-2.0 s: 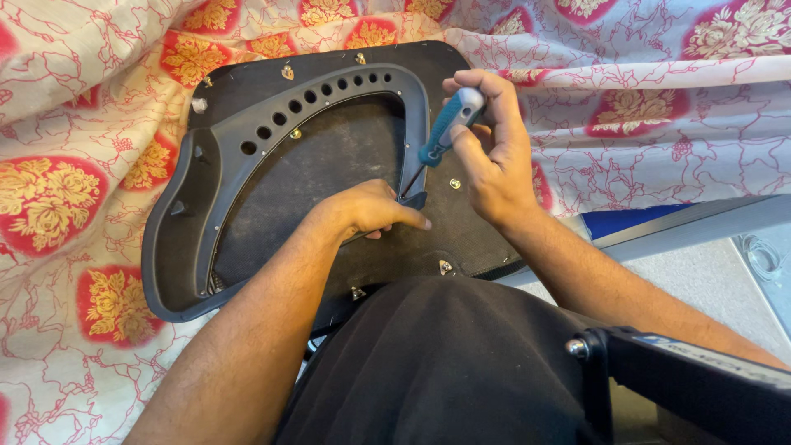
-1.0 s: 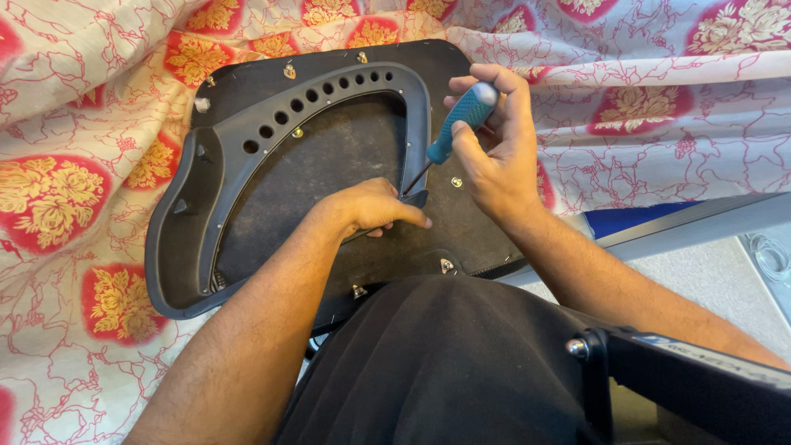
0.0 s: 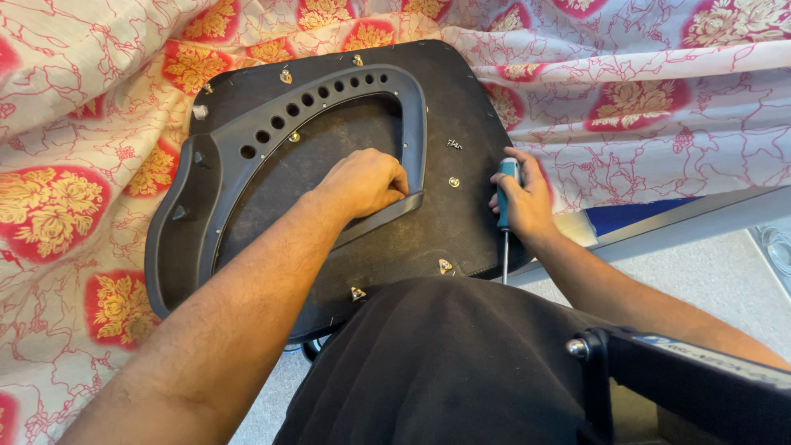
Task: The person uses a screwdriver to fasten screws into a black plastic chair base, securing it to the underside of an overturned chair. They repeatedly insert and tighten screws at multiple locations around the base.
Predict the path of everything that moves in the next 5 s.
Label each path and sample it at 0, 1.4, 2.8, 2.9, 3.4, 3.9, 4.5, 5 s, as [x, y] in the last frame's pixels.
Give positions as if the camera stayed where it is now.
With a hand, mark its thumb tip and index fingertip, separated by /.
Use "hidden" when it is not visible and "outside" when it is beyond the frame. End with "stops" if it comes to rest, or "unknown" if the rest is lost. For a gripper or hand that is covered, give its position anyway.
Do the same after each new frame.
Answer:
teal and white screwdriver: [506, 213] [507, 217] [502, 217] [501, 211] [429, 178] [417, 181] [406, 178] [406, 189]
black plastic armrest frame with holes: [293, 110] [293, 110] [353, 125] stops
left hand: [397, 199]/[403, 193] [455, 139]/[455, 135] [371, 281]/[359, 243] [391, 264]/[375, 235] [416, 260]/[397, 223] stops
right hand: [497, 180]/[506, 151] [499, 177]/[508, 149] [496, 174]/[501, 150] [497, 170]/[510, 143] [432, 168]/[450, 101] [406, 191]/[431, 118] [400, 192]/[398, 125] [400, 181]/[394, 134]

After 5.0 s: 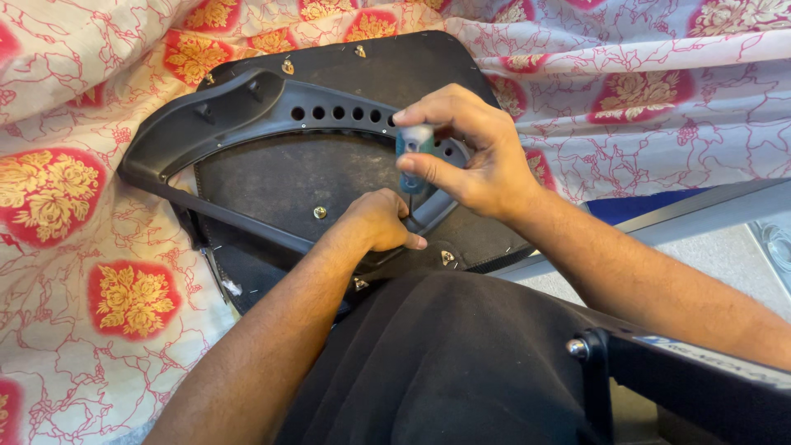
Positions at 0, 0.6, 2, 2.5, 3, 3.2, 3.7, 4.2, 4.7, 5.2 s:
teal and white screwdriver: [413, 176] [421, 171] [416, 168] [420, 169] [427, 163] [424, 164] [431, 160] [423, 162] [431, 158] [468, 120]
right hand: [407, 167]/[401, 119] [429, 146]/[414, 115] [408, 146]/[397, 118] [406, 158]/[405, 109] [434, 138]/[416, 97] [418, 141]/[417, 93] [437, 136]/[424, 97] [421, 144]/[421, 91] [431, 141]/[426, 86] [476, 91]/[514, 25]

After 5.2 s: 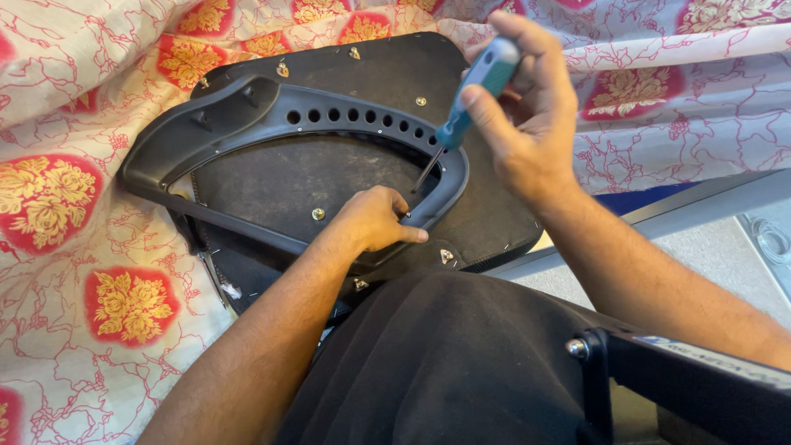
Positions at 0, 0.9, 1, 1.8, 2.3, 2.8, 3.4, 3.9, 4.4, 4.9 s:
teal and white screwdriver: [460, 121] [453, 186] [453, 184] [478, 138] [516, 192] [479, 222] [494, 228] [448, 171] [436, 179] [415, 184]
black plastic armrest frame with holes: [352, 115] [356, 118] [356, 118] [355, 118] [356, 133] [354, 134] [384, 143] [386, 135] stops
small silver screw: [407, 214] [427, 183] [422, 181] hidden hidden hidden hidden hidden hidden hidden
left hand: [422, 240]/[401, 209] [424, 182]/[419, 193] [424, 179]/[423, 193] [427, 246]/[424, 199] [365, 284]/[387, 238] [412, 272]/[403, 217] [403, 275]/[397, 235] [414, 240]/[407, 238] stops
right hand: [467, 93]/[503, 26] [430, 198]/[433, 187] [424, 195]/[430, 186] [463, 152]/[471, 146] [472, 154]/[476, 155] [415, 196]/[417, 176] [427, 199]/[438, 182] [478, 86]/[454, 136] [451, 103]/[437, 142] [430, 133]/[415, 133]

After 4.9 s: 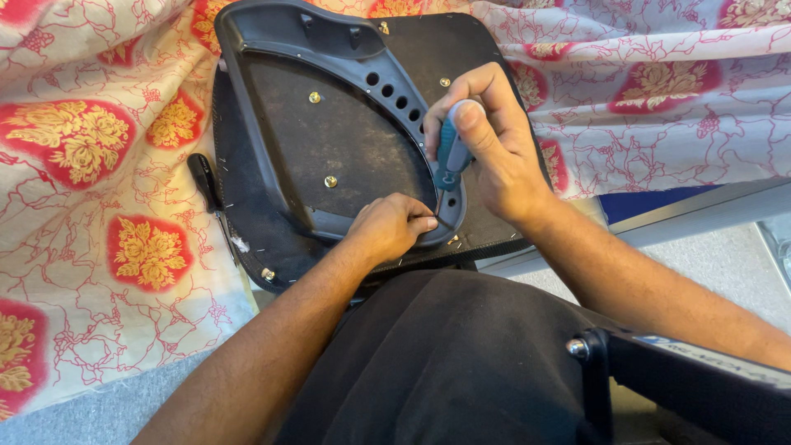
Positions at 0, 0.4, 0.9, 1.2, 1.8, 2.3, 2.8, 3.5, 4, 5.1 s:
teal and white screwdriver: [450, 161] [441, 166] [445, 162] [447, 160] [448, 155] [454, 153] [456, 150] [451, 157] [451, 148] [461, 147]
right hand: [471, 107]/[454, 109] [440, 147]/[429, 120] [433, 140]/[432, 100] [437, 137]/[436, 96] [452, 134]/[455, 82] [452, 120]/[445, 83] [446, 126]/[449, 82] [440, 134]/[439, 90] [460, 125]/[461, 71] [470, 121]/[472, 71]

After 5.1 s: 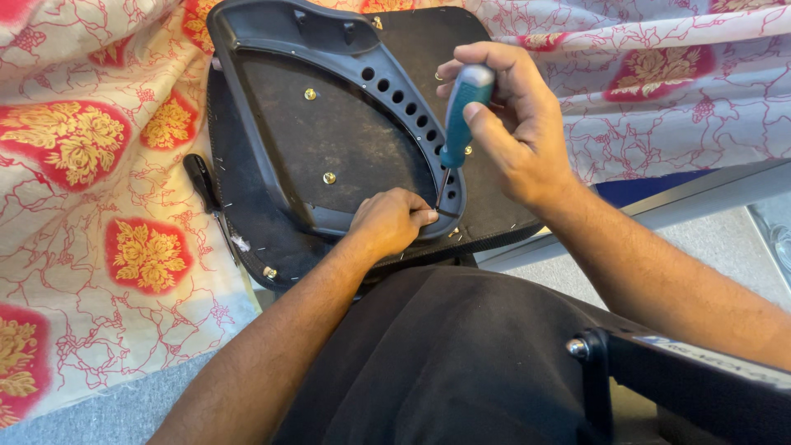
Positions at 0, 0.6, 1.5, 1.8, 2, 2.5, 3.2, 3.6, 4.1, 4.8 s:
teal and white screwdriver: [457, 138] [458, 140] [508, 96] [561, 134] [539, 182] [532, 202] [535, 200] [531, 196] stops
left hand: [438, 216]/[428, 213] [438, 218]/[428, 212] [438, 212]/[433, 200] [440, 206]/[437, 200] [440, 205]/[434, 204] [446, 167]/[439, 166] [479, 112]/[479, 108] [467, 155]/[403, 116] [466, 187]/[413, 147] [436, 217]/[398, 160]
right hand: [466, 112]/[467, 60] [455, 111]/[462, 65] [558, 51]/[574, 5] [577, 65]/[571, 30] [534, 125]/[526, 109] [519, 139]/[509, 134] [522, 140]/[516, 136] [518, 137]/[513, 131] stops

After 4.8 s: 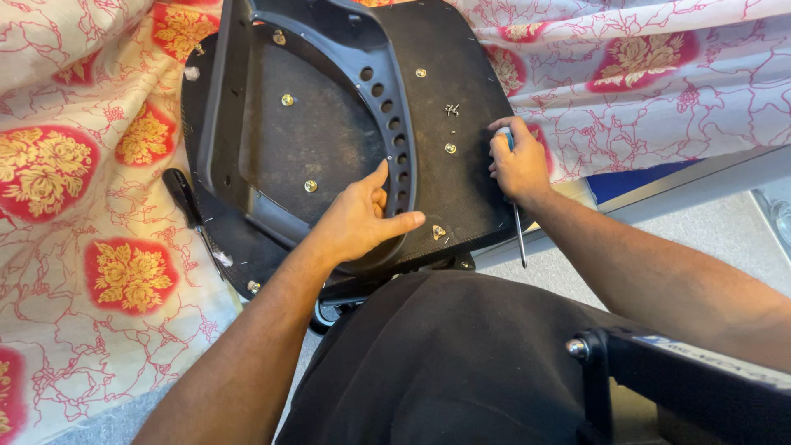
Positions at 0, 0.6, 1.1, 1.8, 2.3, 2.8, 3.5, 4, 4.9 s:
teal and white screwdriver: [513, 194] [512, 196] [509, 195] [504, 195] [494, 191] [427, 110] [366, 128] [358, 129] [349, 136]
black plastic armrest frame with holes: [394, 124] [402, 167] [386, 170] [387, 168] [388, 169] [387, 165] [385, 168] [383, 169] [383, 176]
left hand: [418, 222]/[379, 164] [376, 264]/[371, 193] [381, 239]/[358, 192] [391, 228]/[358, 201] [385, 210]/[356, 211] [387, 223]/[350, 232] [386, 226]/[355, 203] [387, 226]/[352, 202] [386, 234]/[352, 208]
right hand: [497, 137]/[492, 130] [497, 139]/[491, 132] [495, 137]/[490, 131] [493, 139]/[489, 126] [490, 135]/[487, 138] [453, 52]/[454, 17] [362, 98]/[367, 46] [339, 109]/[360, 43] [330, 101]/[329, 55]

